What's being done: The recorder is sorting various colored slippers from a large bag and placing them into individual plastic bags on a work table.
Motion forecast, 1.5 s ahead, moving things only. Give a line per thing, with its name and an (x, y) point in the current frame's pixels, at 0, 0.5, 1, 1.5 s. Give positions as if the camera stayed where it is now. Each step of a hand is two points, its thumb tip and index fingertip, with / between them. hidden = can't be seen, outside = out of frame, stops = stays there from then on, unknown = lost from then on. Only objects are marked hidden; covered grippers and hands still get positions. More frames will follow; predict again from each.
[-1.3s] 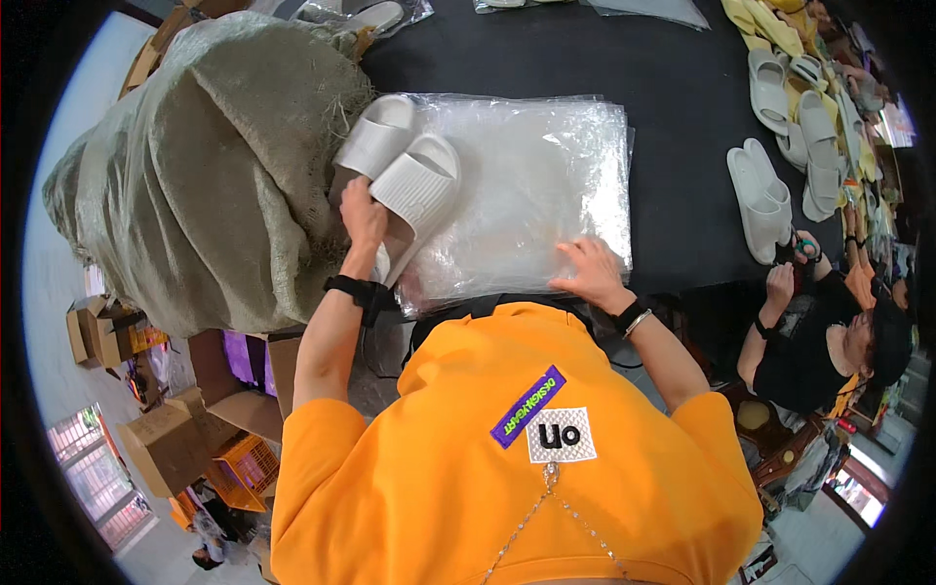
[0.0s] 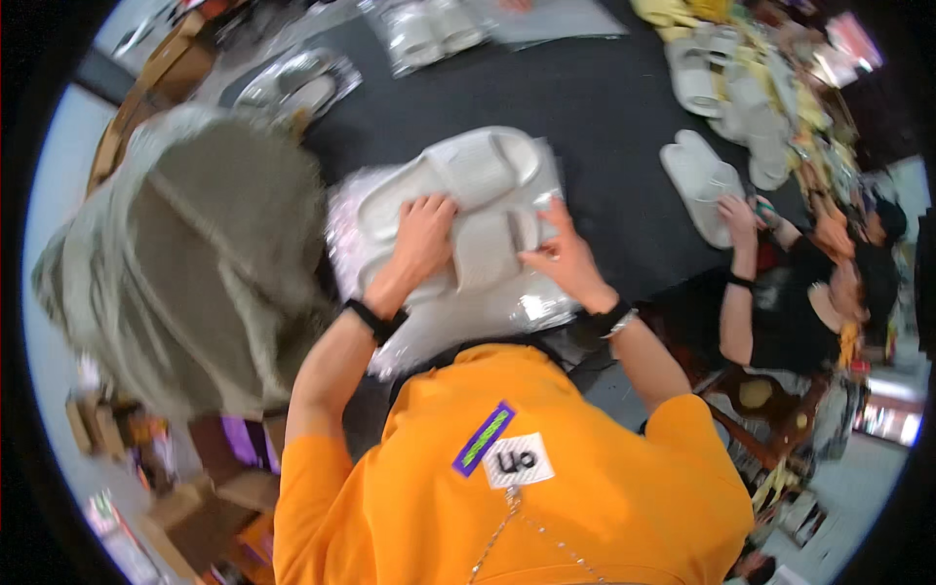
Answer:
light gray slipper: (446, 180) (487, 211) (620, 99) (620, 99)
light gray slipper: (465, 253) (487, 298) (680, 110) (680, 110)
left hand: (437, 230)/(451, 213) (441, 286)/(446, 254) (382, 297)/(381, 284) (360, 286)/(336, 276)
right hand: (529, 261)/(542, 209) (549, 248)/(548, 221) (633, 166)/(654, 142) (527, 220)/(550, 182)

